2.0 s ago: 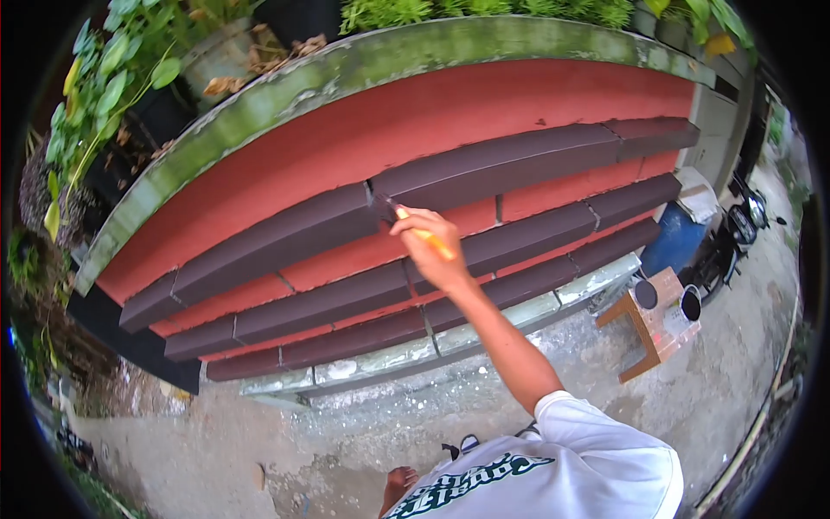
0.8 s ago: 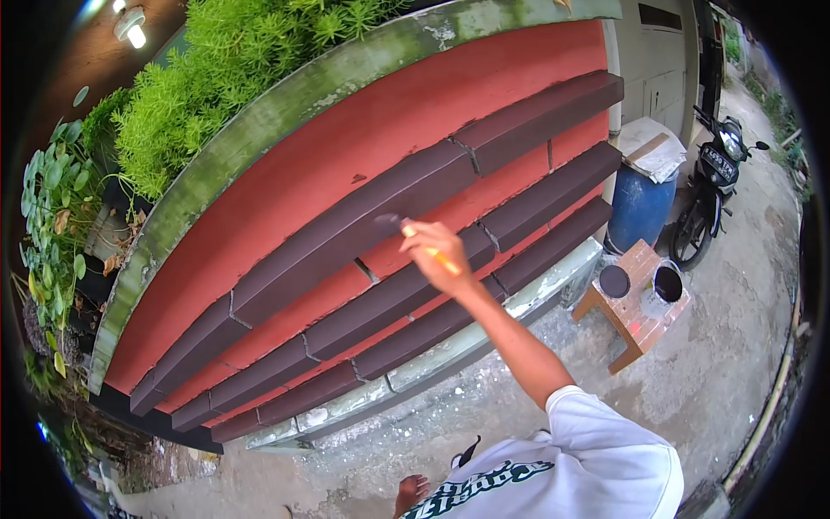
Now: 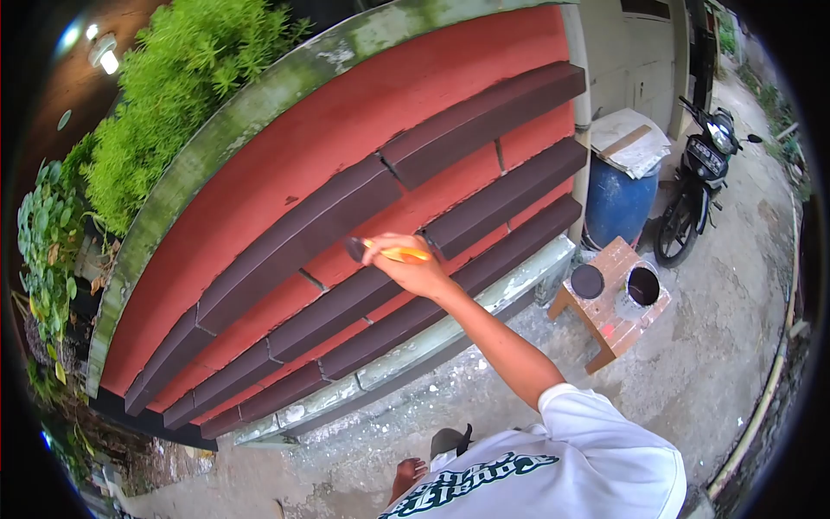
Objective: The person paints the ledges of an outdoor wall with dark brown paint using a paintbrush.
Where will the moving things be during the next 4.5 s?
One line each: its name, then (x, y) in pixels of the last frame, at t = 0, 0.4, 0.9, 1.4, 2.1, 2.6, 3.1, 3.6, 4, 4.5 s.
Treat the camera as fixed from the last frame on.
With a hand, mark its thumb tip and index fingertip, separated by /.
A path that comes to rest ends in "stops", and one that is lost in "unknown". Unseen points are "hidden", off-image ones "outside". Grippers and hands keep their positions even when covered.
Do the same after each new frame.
paintbrush with orange-tipped handle: (383, 250) (599, 344) (672, 318) (673, 279) (637, 287) (646, 286) (679, 255) (561, 214) (362, 154) (310, 162)
left hand: (415, 459)/(421, 458) (441, 429)/(444, 428) (520, 343)/(522, 345) (531, 347)/(531, 350) (564, 422)/(564, 427) (566, 413)/(566, 416) (548, 420)/(548, 420) (518, 491)/(522, 487) (507, 513)/(516, 508) (446, 495)/(453, 493)
right hand: (376, 259)/(373, 262) (600, 341)/(592, 334) (674, 314)/(674, 314) (676, 277)/(673, 277) (636, 286)/(636, 284) (644, 284)/(646, 284) (684, 251)/(679, 252) (570, 202)/(560, 200) (346, 159)/(352, 148) (301, 167)/(309, 162)

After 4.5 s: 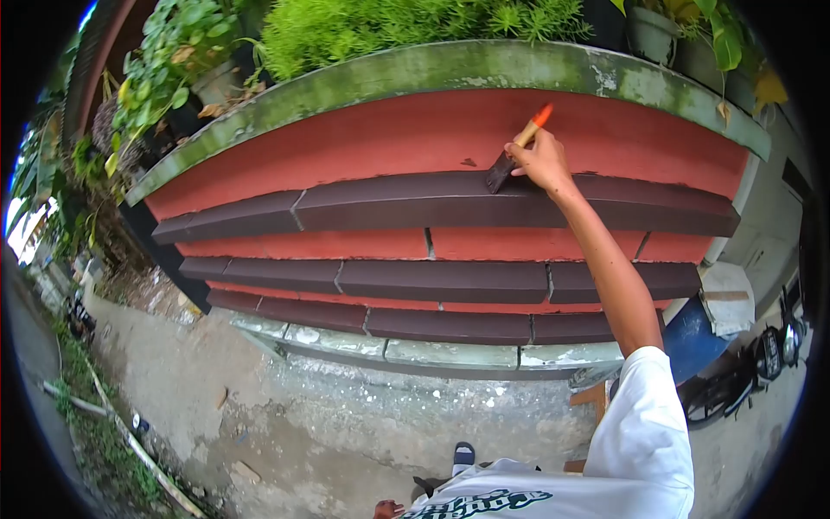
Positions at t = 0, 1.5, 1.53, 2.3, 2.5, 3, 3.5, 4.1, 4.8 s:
paintbrush with orange-tipped handle: (519, 147) (426, 148) (419, 145) (398, 150) (356, 148) (452, 145) (414, 149) (364, 155) (403, 149)
left hand: (393, 494)/(398, 496) (330, 432)/(337, 434) (330, 432)/(338, 434) (320, 428)/(328, 430) unknown
right hand: (510, 145)/(516, 145) (426, 151)/(431, 141) (418, 150)/(423, 141) (392, 154)/(402, 146) (348, 154)/(360, 150) (449, 145)/(456, 141) (402, 157)/(413, 155) (354, 161)/(368, 158) (394, 156)/(407, 152)

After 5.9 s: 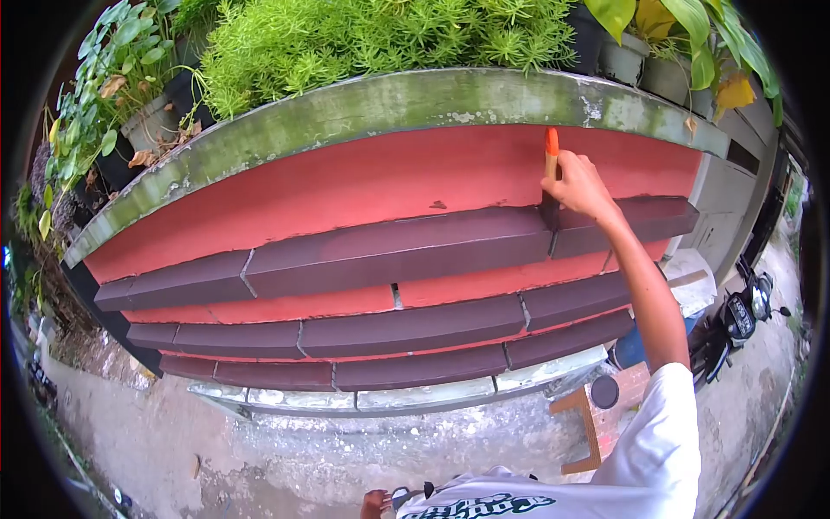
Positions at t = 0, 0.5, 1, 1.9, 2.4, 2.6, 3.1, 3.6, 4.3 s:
paintbrush with orange-tipped handle: (551, 176) (557, 174) (549, 177) (578, 187) (502, 184) (468, 181) (357, 196) (271, 215) (304, 204)
left hand: (383, 490)/(388, 489) (383, 488)/(389, 488) (383, 484)/(388, 484) (374, 484)/(378, 484) (361, 490)/(366, 490) (348, 487)/(353, 487) (309, 482)/(316, 482) (293, 490)/(300, 490) (287, 478)/(293, 478)
right hand: (543, 180)/(554, 178) (548, 171)/(550, 174) (543, 173)/(546, 176) (569, 190)/(572, 191) (502, 188)/(509, 183) (466, 189)/(475, 185) (352, 203)/(366, 199) (266, 222)/(279, 217) (295, 211)/(313, 206)

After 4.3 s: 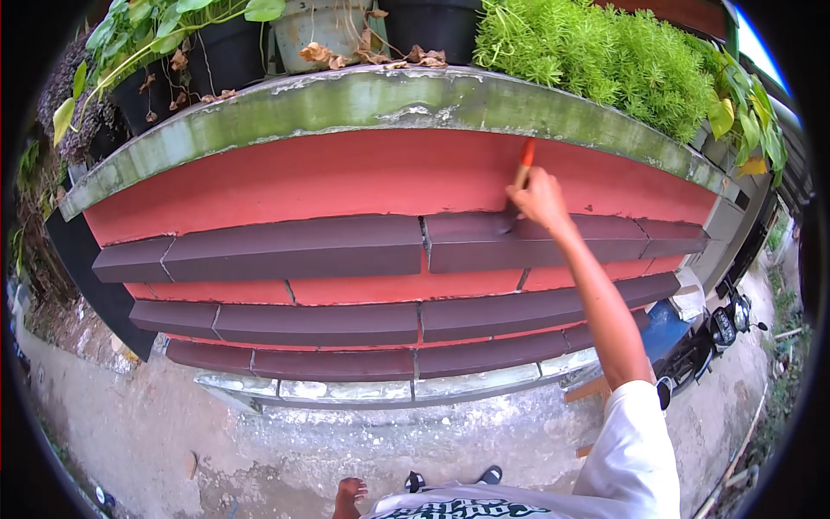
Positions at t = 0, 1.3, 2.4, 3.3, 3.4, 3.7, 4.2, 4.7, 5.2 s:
paintbrush with orange-tipped handle: (519, 183) (490, 199) (481, 192) (441, 186) (436, 187) (543, 199) (580, 194) (548, 191) (654, 206)
left hand: (358, 480)/(363, 480) (363, 487)/(368, 488) (360, 490)/(365, 490) (362, 489)/(368, 489) (361, 490)/(367, 490) (364, 488)/(370, 489) (376, 475)/(378, 476) (401, 478)/(403, 478) (430, 465)/(430, 466)
right hand: (511, 187)/(523, 187) (479, 203)/(486, 204) (475, 197)/(484, 188) (436, 191)/(445, 186) (433, 191)/(440, 192) (533, 200)/(534, 205) (575, 198)/(581, 198) (543, 194)/(544, 201) (651, 205)/(654, 209)

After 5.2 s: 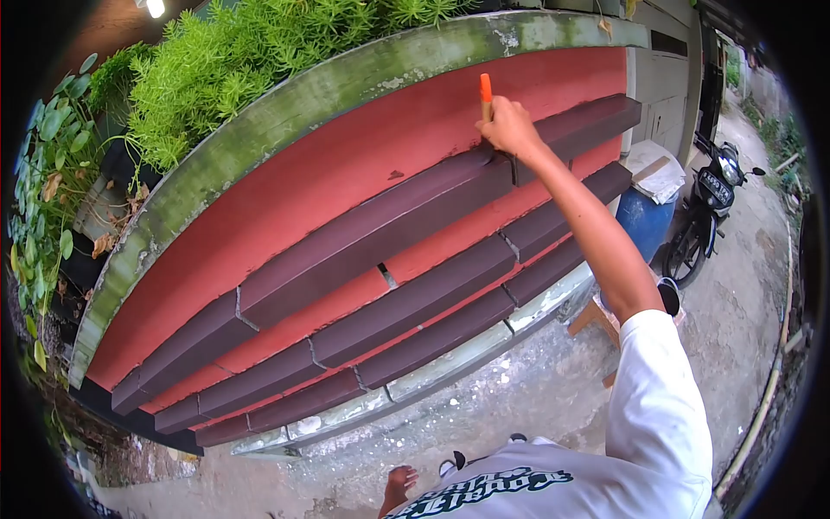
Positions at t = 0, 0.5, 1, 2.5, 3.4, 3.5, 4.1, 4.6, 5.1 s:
paintbrush with orange-tipped handle: (488, 117) (345, 183) (513, 121) (662, 468) (740, 366) (740, 354) (720, 300) (674, 294) (661, 302)
left hand: (407, 467)/(411, 466) (432, 464)/(435, 463) (435, 477)/(438, 476) outside (565, 456)/(564, 458) (566, 452)/(564, 455) (590, 341)/(590, 343) (564, 403)/(565, 410) (580, 453)/(579, 457)
right hand: (482, 119)/(491, 120) (343, 187)/(353, 187) (507, 121)/(516, 126) (671, 463)/(664, 460) (743, 363)/(741, 360) (743, 350)/(741, 348) (722, 294)/(719, 298) (674, 288)/(673, 292) (660, 299)/(661, 303)

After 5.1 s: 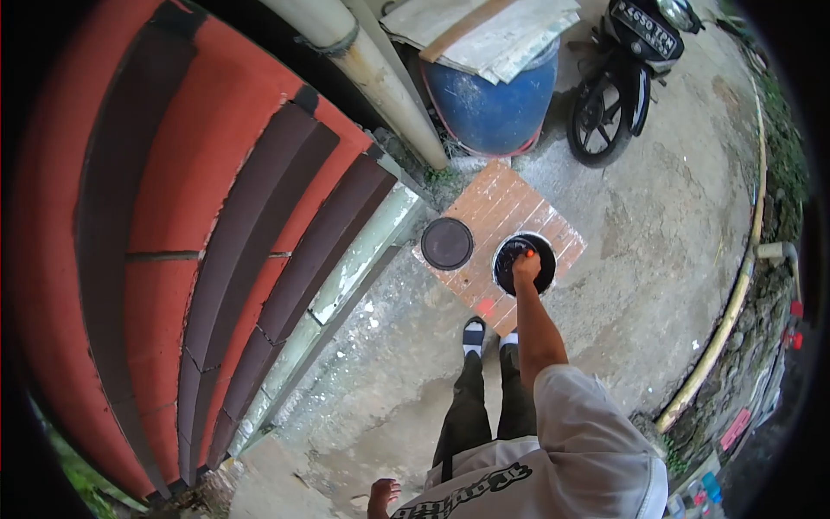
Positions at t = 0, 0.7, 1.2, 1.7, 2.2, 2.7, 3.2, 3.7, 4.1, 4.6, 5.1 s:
paintbrush with orange-tipped handle: (525, 256) (585, 277) (334, 475) (254, 506) (212, 498) (169, 500) (170, 499) (167, 497) stops
left hand: (390, 478)/(394, 478) (411, 477)/(417, 475) (425, 502)/(428, 497) (455, 518)/(458, 513) outside (352, 518)/(353, 515) outside (294, 511)/(296, 508) (290, 505)/(293, 501) (293, 503)/(296, 499) (276, 499)/(279, 496)
right hand: (522, 251)/(526, 255) (593, 276)/(586, 264) (341, 488)/(323, 465) (251, 510)/(246, 498) (210, 502)/(203, 490) (168, 501)/(161, 496) (169, 499)/(164, 497) (165, 495)/(161, 495) stops

